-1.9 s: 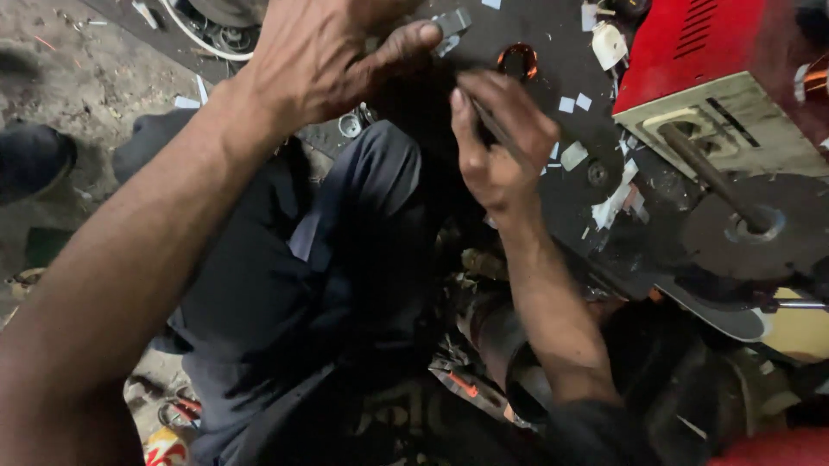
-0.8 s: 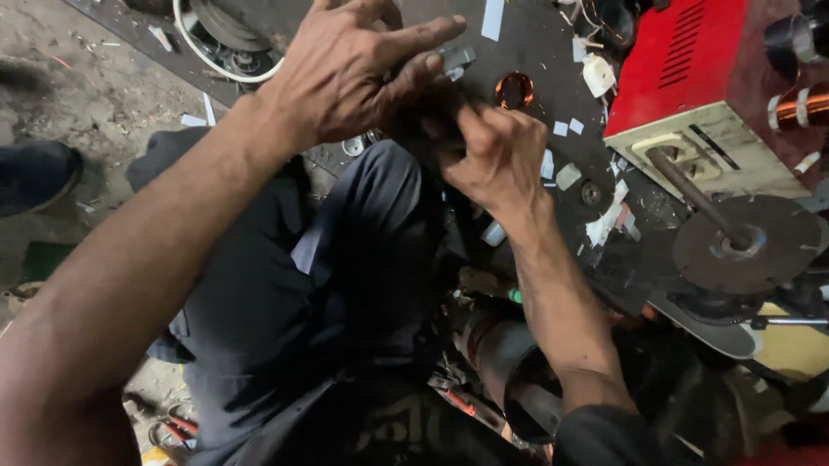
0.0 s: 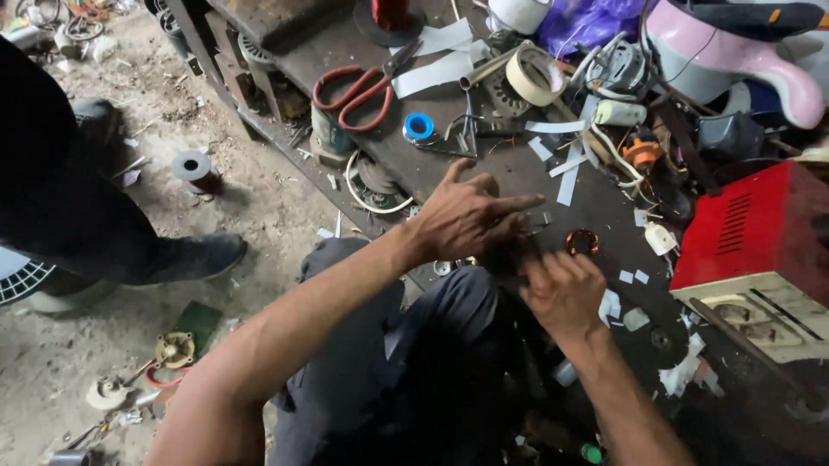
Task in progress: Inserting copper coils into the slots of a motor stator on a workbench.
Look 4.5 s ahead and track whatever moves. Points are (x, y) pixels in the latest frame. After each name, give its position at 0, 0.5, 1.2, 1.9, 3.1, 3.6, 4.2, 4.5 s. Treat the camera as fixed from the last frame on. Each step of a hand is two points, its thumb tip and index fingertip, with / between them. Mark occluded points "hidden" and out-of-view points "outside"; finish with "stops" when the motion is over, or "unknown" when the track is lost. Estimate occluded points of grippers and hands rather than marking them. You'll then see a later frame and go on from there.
thin flat wooden stick: hidden hidden (591, 333) (550, 305) (545, 299) (530, 297) (513, 296) (514, 294)
left hand: (514, 222)/(534, 202) (506, 238)/(531, 214) (521, 225)/(537, 201) (514, 225)/(531, 205) (500, 240)/(527, 217) (489, 241)/(521, 223) (497, 235)/(523, 222) (501, 239)/(524, 225)
right hand: (507, 279)/(535, 270) (520, 285)/(517, 275) (592, 305)/(561, 286) (522, 272)/(527, 263) (523, 271)/(531, 262) (555, 297)/(551, 273) (525, 272)/(519, 249) (530, 280)/(520, 250)

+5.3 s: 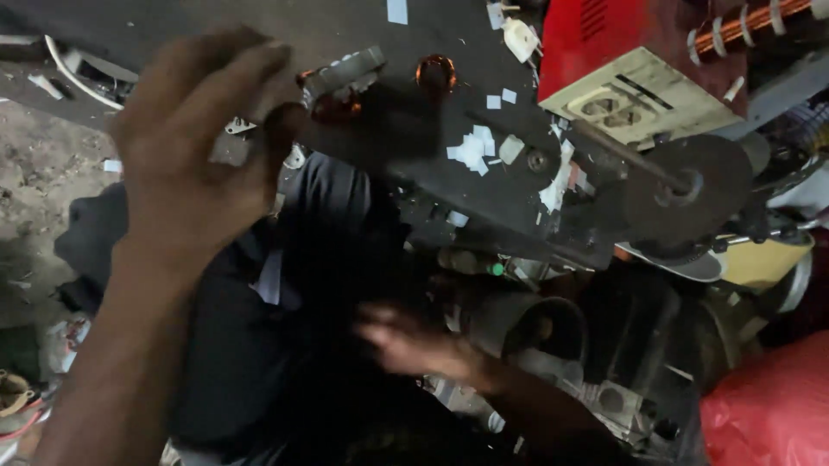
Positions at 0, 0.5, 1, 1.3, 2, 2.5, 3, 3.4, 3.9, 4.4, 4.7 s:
small white insulation paper piece: (455, 153) (455, 153) (455, 153) (435, 179) (377, 209) (381, 191) (393, 194) (393, 195) (393, 201) (368, 204) (346, 195)
left hand: (298, 118)/(286, 51) (383, 213)/(393, 186) (381, 207)/(389, 187) (384, 208)/(390, 193) (395, 203)/(396, 201) (394, 199)/(392, 184) (406, 204)/(396, 180) (402, 201)/(400, 183) (406, 210)/(402, 190) (397, 205)/(390, 198) (380, 187)/(375, 187)
right hand: (424, 332)/(374, 315) (435, 196)/(450, 158) (438, 196)/(461, 159) (432, 189)/(430, 173) (405, 198)/(404, 184) (407, 181)/(394, 167) (403, 191)/(406, 185) (397, 194)/(400, 188) (402, 197)/(407, 194) (390, 202)/(393, 195) (380, 188)/(379, 188)

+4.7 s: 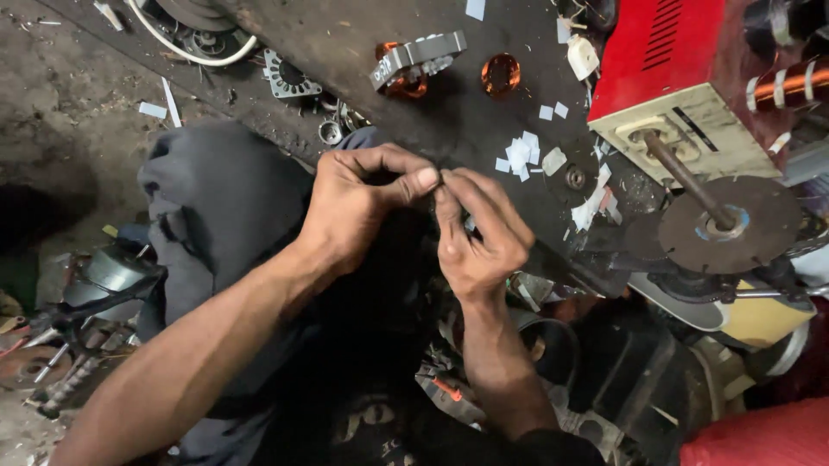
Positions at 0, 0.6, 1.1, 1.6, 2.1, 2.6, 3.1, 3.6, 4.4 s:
metal motor stator with copper windings: (417, 62) (436, 57) (440, 63) (445, 64) (449, 69) (454, 67) (455, 71) (442, 63) (445, 66)
small white insulation paper piece: (440, 175) (444, 93) (435, 86) (434, 90) (433, 92) (435, 91) (433, 94) (428, 86) (429, 88)
left hand: (438, 179)/(431, 178) (396, 75)/(424, 55) (392, 86)/(424, 75) (397, 90)/(429, 74) (400, 93)/(422, 81) (396, 89)/(419, 81) (400, 101)/(415, 83) (392, 87)/(411, 75) (397, 89)/(408, 79)
right hand: (441, 180)/(441, 179) (453, 113)/(455, 96) (444, 102)/(442, 89) (440, 106)/(440, 96) (438, 111)/(439, 98) (435, 115)/(428, 89) (434, 116)/(428, 95) (442, 102)/(435, 94) (442, 85)/(445, 86)

